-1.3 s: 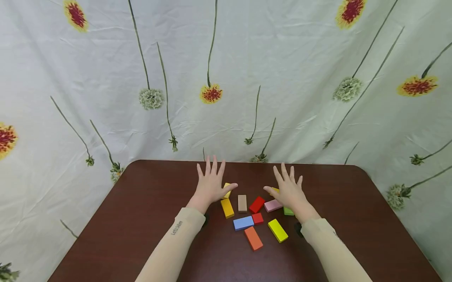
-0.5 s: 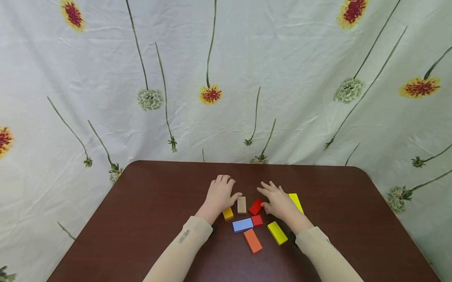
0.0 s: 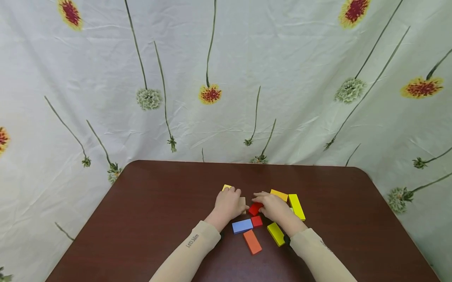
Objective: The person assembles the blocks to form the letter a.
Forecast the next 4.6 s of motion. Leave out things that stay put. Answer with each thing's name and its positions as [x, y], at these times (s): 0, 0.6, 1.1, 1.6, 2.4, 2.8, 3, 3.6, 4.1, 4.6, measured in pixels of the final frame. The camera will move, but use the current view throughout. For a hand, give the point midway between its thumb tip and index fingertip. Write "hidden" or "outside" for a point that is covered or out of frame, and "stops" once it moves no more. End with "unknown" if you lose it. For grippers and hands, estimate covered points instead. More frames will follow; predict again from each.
natural wood block: [243, 204] [243, 202] [245, 195] [245, 191] stops
red rectangular block: [256, 208] [255, 204] [256, 198] [257, 194] [258, 190] stops
left hand: [235, 200] [235, 201] [235, 194] [237, 189] stops
right hand: [247, 206] [248, 204] [249, 201] [250, 196] [251, 192] [251, 191] [251, 191] [258, 184] [284, 191] [287, 201]

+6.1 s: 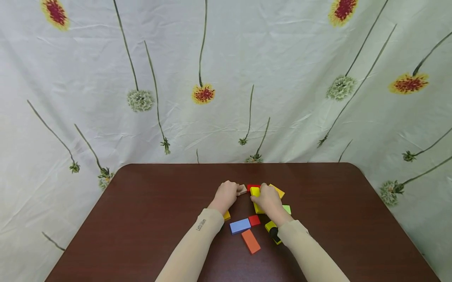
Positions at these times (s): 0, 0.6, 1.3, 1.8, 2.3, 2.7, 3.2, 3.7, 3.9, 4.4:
long yellow block: [257, 200] [270, 206] [270, 202] stops
green cube: [287, 209] [287, 209] [287, 209] [287, 209] hidden hidden hidden [294, 209] [296, 209] [284, 198]
right hand: [247, 194] [259, 199] [260, 196] [260, 195] [261, 201] [262, 201] [275, 208] [282, 215] [286, 213] [274, 202]

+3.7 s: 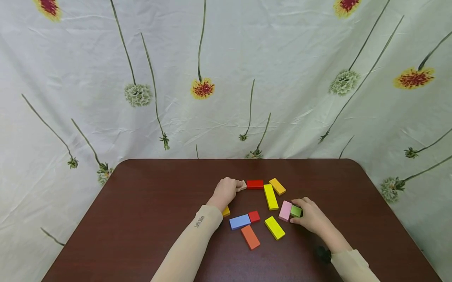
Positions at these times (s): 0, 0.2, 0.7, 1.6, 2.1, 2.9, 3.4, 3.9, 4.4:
green cube: [296, 211] [298, 211] [284, 199] [281, 214] [276, 213] stops
right hand: [282, 211] [286, 209] [274, 198] [269, 216] [267, 215] [264, 211] [262, 207] [258, 206] [258, 207]

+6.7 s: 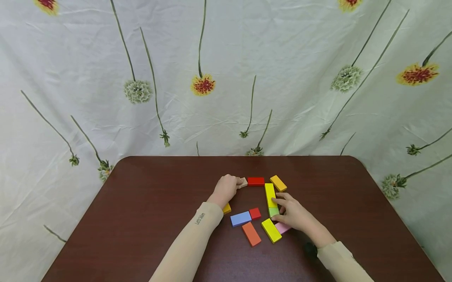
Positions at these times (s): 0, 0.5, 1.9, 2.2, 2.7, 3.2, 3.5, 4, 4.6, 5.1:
red cube: [255, 214] [255, 214] [255, 214] [255, 214] [258, 210] [237, 209] [228, 216] [226, 222] hidden hidden
blue block: [241, 219] [241, 219] [241, 219] [241, 219] [241, 219] [241, 219] [241, 219] [241, 219] [245, 217] [253, 213]
left hand: [234, 181] [233, 181] [239, 188] [251, 208] [253, 211] [232, 210] [225, 218] [225, 222] [234, 216] [244, 213]

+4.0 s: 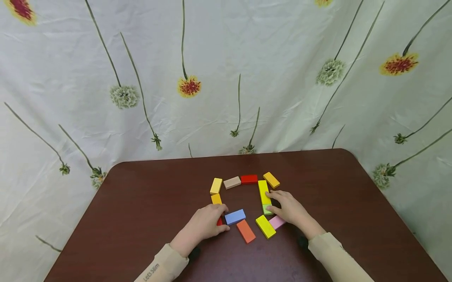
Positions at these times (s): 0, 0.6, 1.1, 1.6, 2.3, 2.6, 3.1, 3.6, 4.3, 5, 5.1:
blue block: [235, 217] [239, 215] [247, 211] [253, 211] stops
amber yellow block: [217, 201] [217, 201] [217, 201] [217, 201] [217, 202] [216, 203] [217, 202] [221, 204] [232, 213] [238, 213] [239, 213]
left hand: [219, 221] [228, 216] [238, 211] [244, 212] [222, 195] [208, 193] [208, 201] [213, 206] [225, 213] [236, 214] [236, 214]

